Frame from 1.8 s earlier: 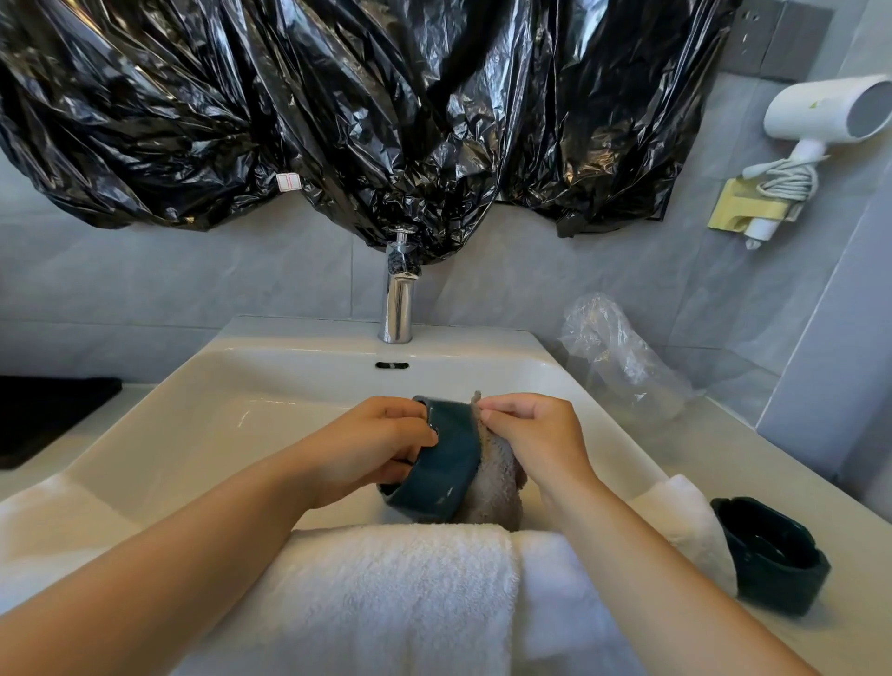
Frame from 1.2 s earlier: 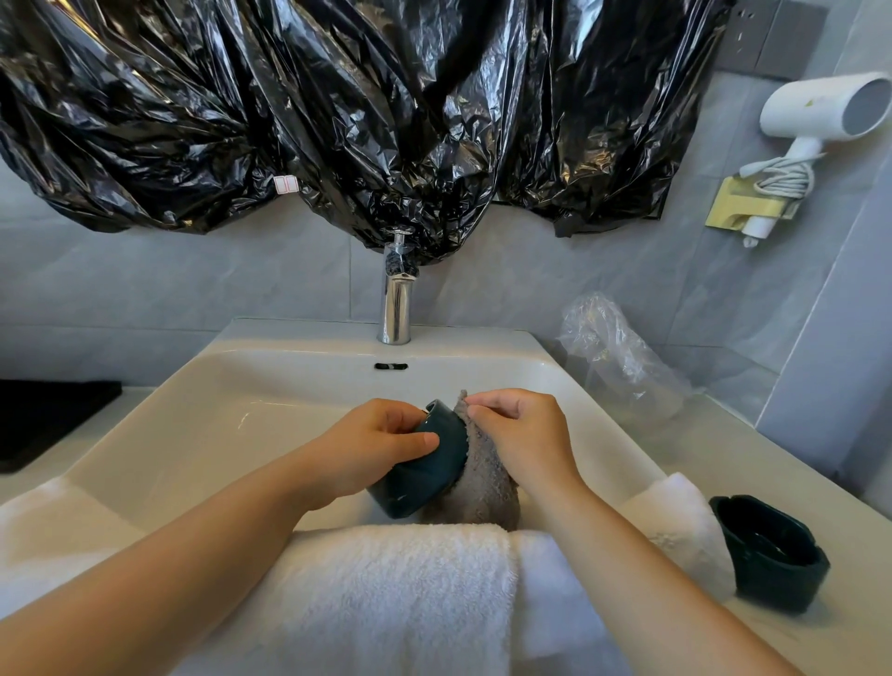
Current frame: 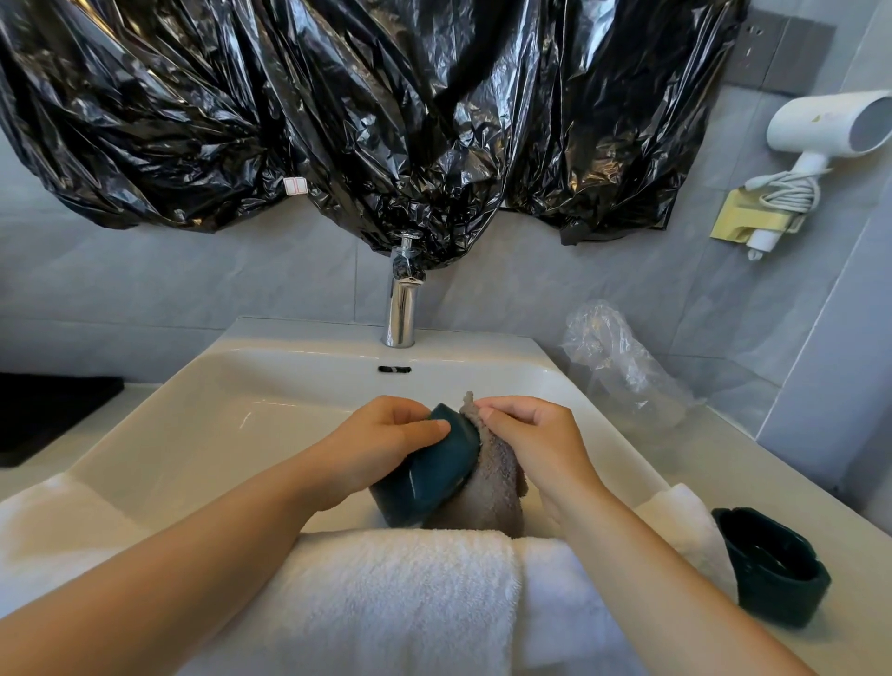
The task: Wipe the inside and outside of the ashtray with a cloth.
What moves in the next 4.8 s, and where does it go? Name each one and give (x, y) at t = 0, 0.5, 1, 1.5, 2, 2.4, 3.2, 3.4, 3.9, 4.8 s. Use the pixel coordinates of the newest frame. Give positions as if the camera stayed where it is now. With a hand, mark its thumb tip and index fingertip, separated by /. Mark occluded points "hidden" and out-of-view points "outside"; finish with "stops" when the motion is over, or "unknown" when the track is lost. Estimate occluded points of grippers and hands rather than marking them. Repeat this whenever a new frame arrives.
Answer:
dark teal ceramic ashtray: (428, 467) (441, 456) (422, 471) (424, 456) (436, 454) (441, 463) (432, 458) (443, 450) (425, 453) (435, 458)
left hand: (444, 423)/(447, 446) (446, 427)/(449, 449) (450, 407)/(452, 443) (441, 420)/(442, 444) (448, 426)/(450, 450) (451, 438)/(459, 447) (435, 437)/(456, 438) (436, 439)/(458, 436) (440, 413)/(448, 424) (440, 440)/(459, 443)
right hand: (483, 406)/(470, 398) (495, 402)/(475, 396) (477, 409)/(454, 402) (472, 399)/(454, 384) (481, 395)/(457, 387) (481, 407)/(453, 398) (460, 399)/(441, 378) (488, 388)/(465, 387) (467, 393)/(448, 379) (482, 395)/(473, 390)

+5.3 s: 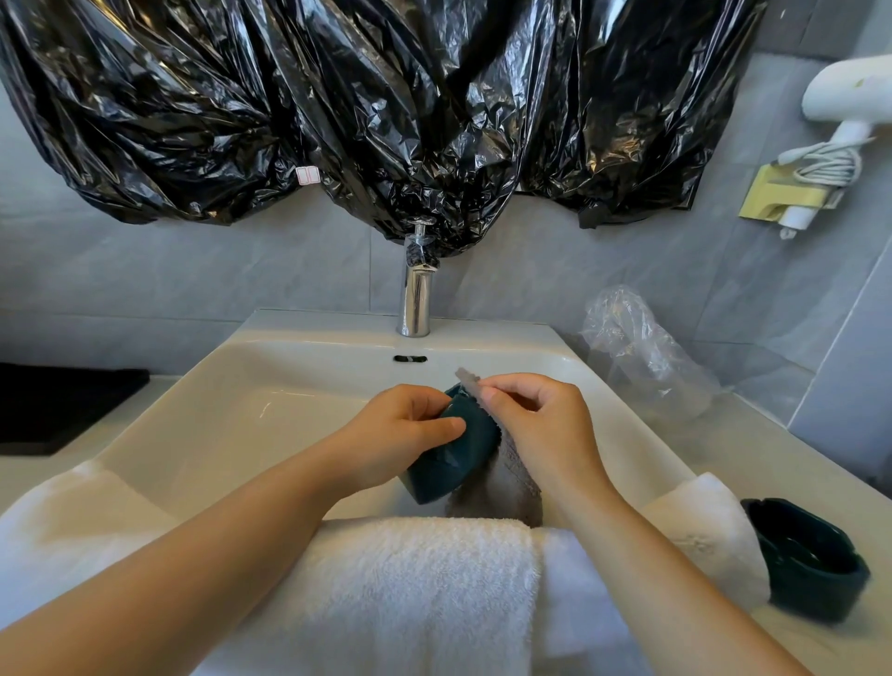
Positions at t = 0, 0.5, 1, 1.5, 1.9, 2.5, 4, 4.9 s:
dark teal ceramic ashtray: (452, 446) (461, 441) (443, 440) (448, 439) (441, 452) (441, 449) (427, 406) (460, 412)
gray cleaning cloth: (500, 477) (510, 470) (501, 472) (504, 467) (494, 471) (502, 471) (504, 451) (515, 458)
left hand: (458, 420)/(469, 432) (463, 421)/(479, 430) (457, 415)/(467, 423) (456, 415)/(470, 420) (457, 431)/(468, 434) (464, 423)/(473, 417) (410, 361)/(424, 366) (431, 368)/(454, 368)
right hand: (485, 384)/(476, 377) (504, 388)/(494, 385) (480, 394)/(472, 385) (495, 381)/(486, 371) (467, 389)/(457, 375) (492, 389)/(481, 387) (524, 355)/(517, 346) (514, 367)/(508, 365)

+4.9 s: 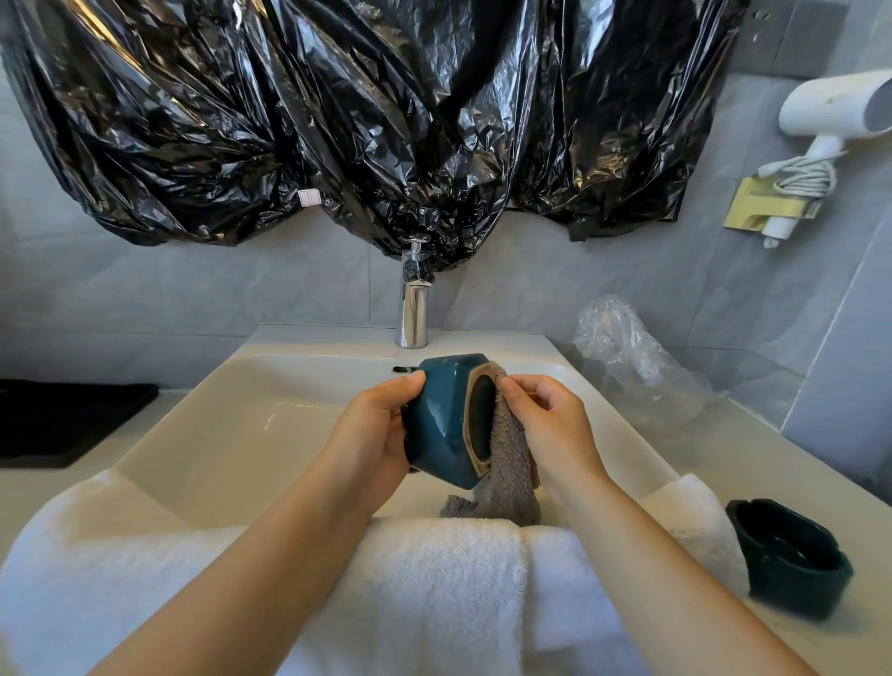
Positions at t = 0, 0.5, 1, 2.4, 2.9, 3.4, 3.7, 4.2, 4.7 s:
dark teal ceramic ashtray: (453, 420) (428, 395) (443, 417) (443, 403) (452, 425) (429, 406) (449, 424) (415, 414) (405, 415)
gray cleaning cloth: (507, 463) (496, 469) (497, 460) (503, 464) (503, 466) (489, 477) (502, 475) (498, 469) (476, 484)
left hand: (425, 378)/(447, 377) (394, 360)/(419, 355) (442, 382)/(453, 391) (409, 365)/(432, 363) (440, 387)/(459, 387) (406, 372)/(431, 368) (431, 385)/(456, 380) (399, 379)/(408, 378) (383, 379)/(384, 381)
right hand: (505, 376)/(500, 374) (479, 402)/(474, 410) (491, 374)/(485, 370) (510, 379)/(508, 376) (494, 375)/(491, 374) (469, 406)/(461, 405) (490, 387)/(484, 387) (505, 393)/(499, 392) (461, 496)/(480, 453)

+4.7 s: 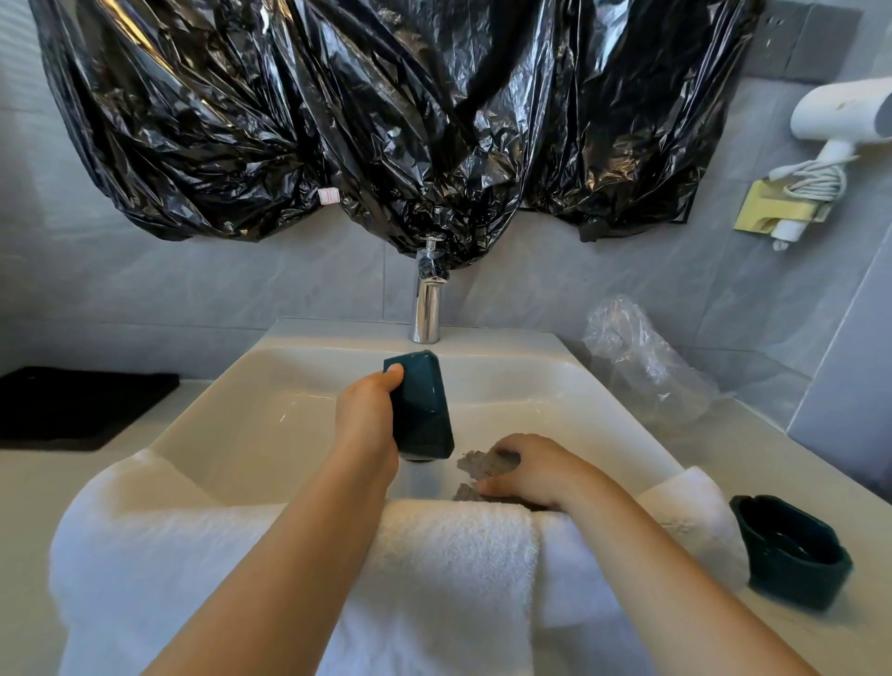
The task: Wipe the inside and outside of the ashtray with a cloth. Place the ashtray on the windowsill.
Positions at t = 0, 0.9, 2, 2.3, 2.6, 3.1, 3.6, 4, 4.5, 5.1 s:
dark teal ceramic ashtray: (420, 406) (518, 428) outside outside outside (477, 631) outside outside (0, 382) (3, 391)
gray cleaning cloth: (486, 474) (745, 496) outside stops
left hand: (400, 371)/(400, 373) (530, 392)/(535, 390) outside outside outside (392, 611)/(403, 614) outside outside outside outside
right hand: (473, 484)/(491, 444) (714, 445)/(743, 394) outside outside outside (652, 615)/(621, 619) (166, 529)/(171, 545) (71, 409)/(80, 421) (68, 406)/(79, 398) (65, 405)/(64, 391)

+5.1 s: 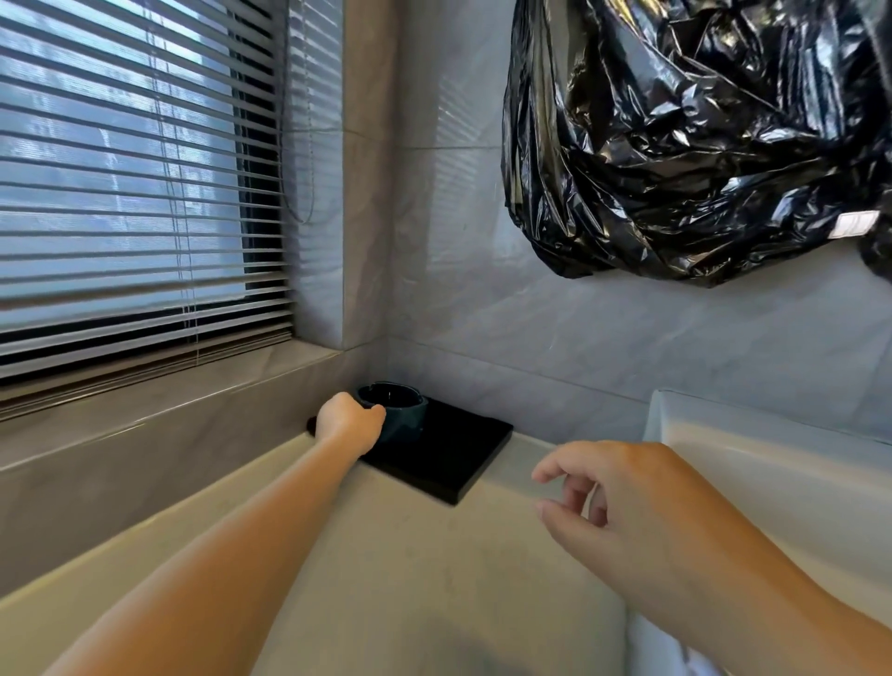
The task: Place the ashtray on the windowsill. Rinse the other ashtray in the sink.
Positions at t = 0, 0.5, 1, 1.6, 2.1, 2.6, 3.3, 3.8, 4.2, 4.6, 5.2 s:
left hand: (376, 407)/(365, 422) (404, 445)/(411, 409) (398, 437)/(398, 400) (415, 461)/(431, 422) unknown
right hand: (529, 490)/(519, 464) (533, 488)/(522, 462) (535, 493)/(518, 463) (605, 476)/(592, 468) unknown

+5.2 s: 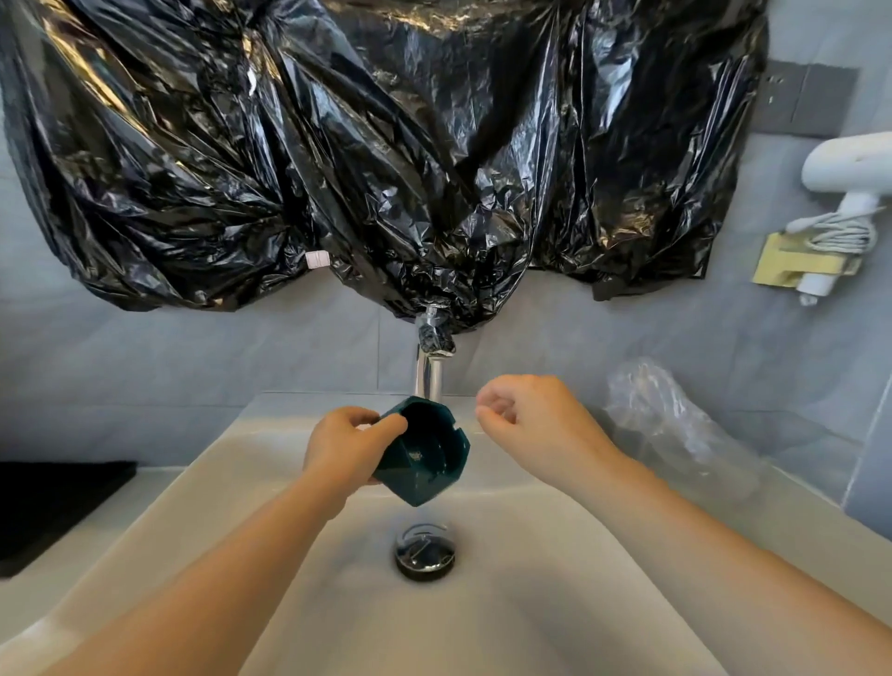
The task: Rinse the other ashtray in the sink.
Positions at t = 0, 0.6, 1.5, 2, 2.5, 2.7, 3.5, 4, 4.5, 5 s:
dark teal ceramic ashtray: (420, 450) (424, 432) (438, 471) (443, 467) (484, 401) (477, 428) (433, 456) (425, 490) (396, 473) (393, 467)
chrome faucet handle: (433, 312) (433, 310) (433, 282) stops
left hand: (402, 418)/(392, 421) (393, 403)/(387, 410) (411, 419)/(409, 439) (398, 423)/(395, 442) (381, 411)/(379, 435) (378, 410)/(376, 434) (407, 427)/(397, 462) (401, 444)/(392, 486) (427, 452)/(407, 429) (404, 417)/(382, 428)
right hand: (478, 406)/(473, 410) (432, 303)/(452, 300) (489, 407)/(489, 442) (463, 415)/(453, 438) (473, 416)/(479, 370) (468, 407)/(479, 372) (461, 434)/(449, 448) (458, 448)/(454, 523) (459, 435)/(465, 481) (452, 433)/(451, 465)

